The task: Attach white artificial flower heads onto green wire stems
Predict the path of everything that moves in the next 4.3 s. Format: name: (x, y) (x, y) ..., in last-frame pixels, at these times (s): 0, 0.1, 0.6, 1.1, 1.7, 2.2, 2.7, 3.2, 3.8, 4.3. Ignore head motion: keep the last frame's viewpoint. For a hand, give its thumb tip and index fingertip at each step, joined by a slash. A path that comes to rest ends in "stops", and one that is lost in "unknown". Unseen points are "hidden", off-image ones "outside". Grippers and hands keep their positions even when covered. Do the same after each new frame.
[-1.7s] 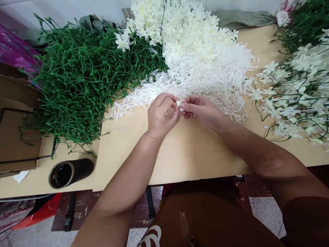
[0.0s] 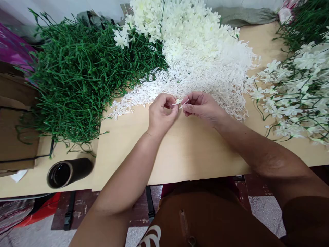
left hand: (181, 103)/(174, 105) (182, 102)/(174, 102) (185, 103)/(175, 102) (188, 105)/(176, 102) (187, 103)/(176, 102) (189, 103)/(176, 101) (188, 103)/(176, 101) stops
right hand: (178, 108)/(183, 104) (178, 104)/(185, 101) (184, 102)/(188, 103) (184, 102)/(186, 106) (184, 101)/(184, 104) (182, 102)/(181, 104) (180, 103)/(183, 105) (182, 102)/(183, 105) (180, 105)/(187, 102) (179, 111)/(184, 100)

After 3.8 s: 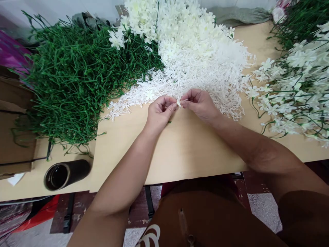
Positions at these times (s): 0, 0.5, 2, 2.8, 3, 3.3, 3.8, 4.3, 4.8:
right hand: (176, 104)/(183, 102) (174, 110)/(180, 100) (173, 108)/(180, 108) (176, 109)/(178, 108) (174, 109)/(179, 109) (175, 108)/(177, 113) (177, 107)/(180, 111) (179, 107)/(177, 111) (173, 110)/(176, 107)

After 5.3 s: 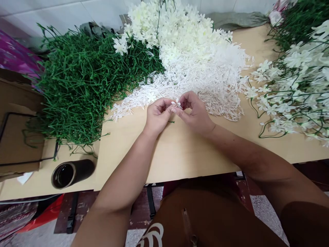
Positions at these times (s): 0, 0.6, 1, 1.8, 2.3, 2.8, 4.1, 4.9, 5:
white artificial flower head: (176, 104) (184, 100) (184, 107) (185, 102) (188, 100) (182, 104) (178, 108) stops
green wire stem: (169, 121) (166, 119) (166, 118) (166, 117) (163, 114) (166, 119) (168, 122) (167, 121) (165, 120)
left hand: (180, 105)/(174, 106) (169, 107)/(167, 104) (170, 107)/(174, 107) (171, 110)/(172, 110) (176, 100)/(172, 102) (186, 107)/(177, 109) (175, 114)/(172, 116) (177, 112)/(171, 114) (177, 111)/(172, 113)
right hand: (169, 110)/(180, 105) (186, 100)/(184, 99) (178, 108)/(182, 105) (184, 103)/(187, 103) (185, 103)/(189, 98) (180, 107)/(184, 106) (177, 112)/(182, 113) (178, 111)/(183, 106) (180, 112)/(183, 102)

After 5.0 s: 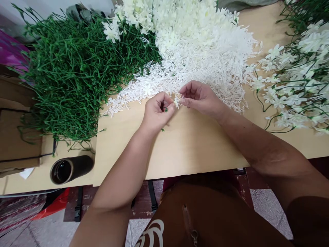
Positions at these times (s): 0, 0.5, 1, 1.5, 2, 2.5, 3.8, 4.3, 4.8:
left hand: (176, 105)/(170, 107) (183, 101)/(174, 103) (184, 102)/(174, 103) (180, 98)/(171, 104) (182, 97)/(173, 101) (182, 99)/(172, 102) (182, 101)/(173, 102) (181, 100)/(171, 103) (181, 98)/(174, 104)
right hand: (178, 106)/(181, 95) (179, 107)/(183, 100) (180, 101)/(182, 100) (176, 107)/(177, 100) (178, 99)/(184, 96) (175, 103)/(184, 99) (174, 101)/(182, 100) (171, 104)/(183, 103) (173, 111)/(181, 108)

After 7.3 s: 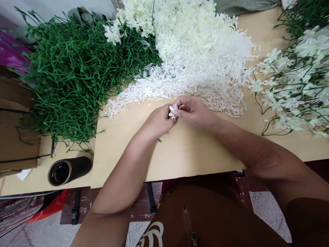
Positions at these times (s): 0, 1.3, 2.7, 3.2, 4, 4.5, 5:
white artificial flower head: (173, 112) (180, 102) (178, 107) stops
green wire stem: (161, 128) (161, 122) (159, 122) (160, 122) (160, 123) (161, 122) (163, 123)
left hand: (177, 116)/(176, 117) (181, 106)/(174, 112) (183, 105)/(173, 112) (185, 104)/(172, 114) (185, 106)/(173, 117) (184, 105)/(175, 115) (183, 101)/(174, 115)
right hand: (168, 116)/(174, 112) (179, 104)/(183, 104) (175, 113)/(180, 106) (174, 114)/(181, 108) (172, 110)/(180, 107) (175, 113)/(180, 109) (175, 113)/(181, 108)

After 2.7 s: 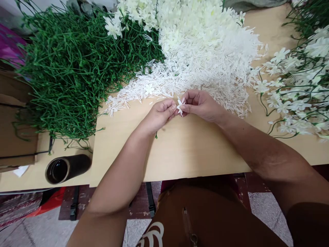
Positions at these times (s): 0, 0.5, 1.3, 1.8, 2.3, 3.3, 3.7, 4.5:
white artificial flower head: (181, 106) (181, 108) (180, 105) (180, 107) (180, 108) (181, 105) (178, 107) (183, 99)
green wire stem: (161, 121) (162, 121) (162, 123) (163, 122) (165, 123) (165, 121) (166, 123) (165, 113)
left hand: (187, 104)/(175, 112) (189, 103)/(175, 114) (189, 106)/(175, 117) (188, 104)/(177, 114) (187, 100)/(176, 114) (189, 97)/(178, 113) (188, 99)/(176, 111) (177, 88)/(177, 104)
right hand: (178, 112)/(183, 106) (177, 114)/(184, 107) (175, 110)/(183, 106) (178, 113)/(182, 108) (178, 113)/(184, 108) (180, 104)/(183, 107) (175, 106)/(181, 106) (181, 95)/(186, 100)

